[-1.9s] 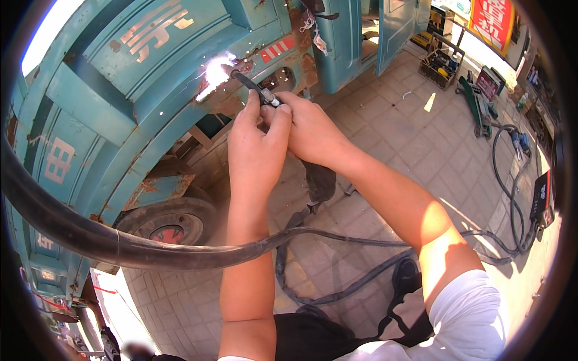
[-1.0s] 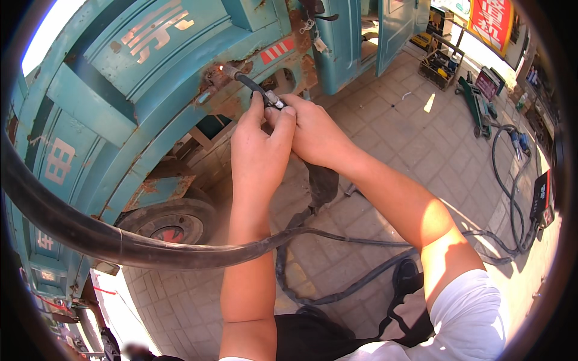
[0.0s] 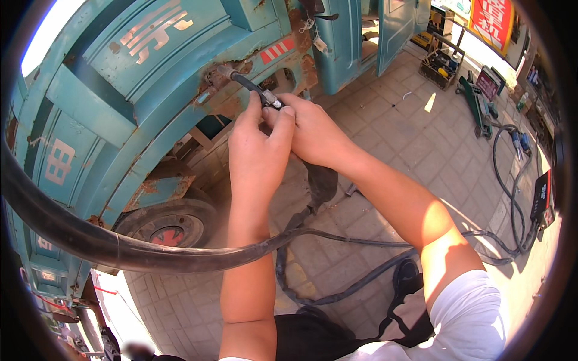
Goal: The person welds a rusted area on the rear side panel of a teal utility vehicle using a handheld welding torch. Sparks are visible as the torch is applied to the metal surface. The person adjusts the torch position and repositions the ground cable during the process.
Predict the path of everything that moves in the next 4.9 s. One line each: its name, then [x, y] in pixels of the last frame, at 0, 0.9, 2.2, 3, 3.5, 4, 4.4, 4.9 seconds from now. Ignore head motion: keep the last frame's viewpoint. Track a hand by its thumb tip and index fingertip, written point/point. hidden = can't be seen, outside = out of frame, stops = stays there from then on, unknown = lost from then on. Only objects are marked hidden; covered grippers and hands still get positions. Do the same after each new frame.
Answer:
left hand: [289, 108]/[259, 95] [289, 112]/[258, 99] [290, 113]/[265, 103] stops

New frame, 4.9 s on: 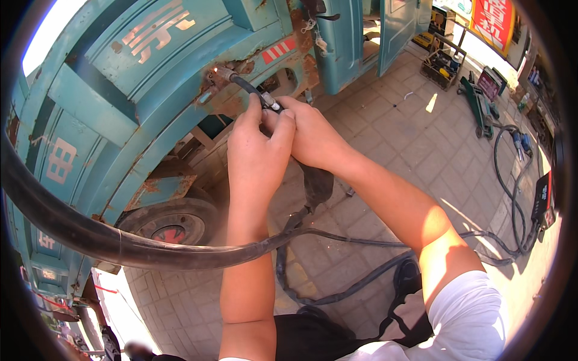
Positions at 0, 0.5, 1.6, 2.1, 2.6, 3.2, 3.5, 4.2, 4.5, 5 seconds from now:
right hand: [264, 116]/[271, 115] [262, 117]/[268, 112] [264, 117]/[269, 114] [272, 120]/[280, 123] [269, 115]/[272, 115] [266, 117]/[271, 112] [270, 119]/[275, 118] [265, 116]/[269, 111] [267, 116]/[270, 111] [268, 117]/[274, 114]

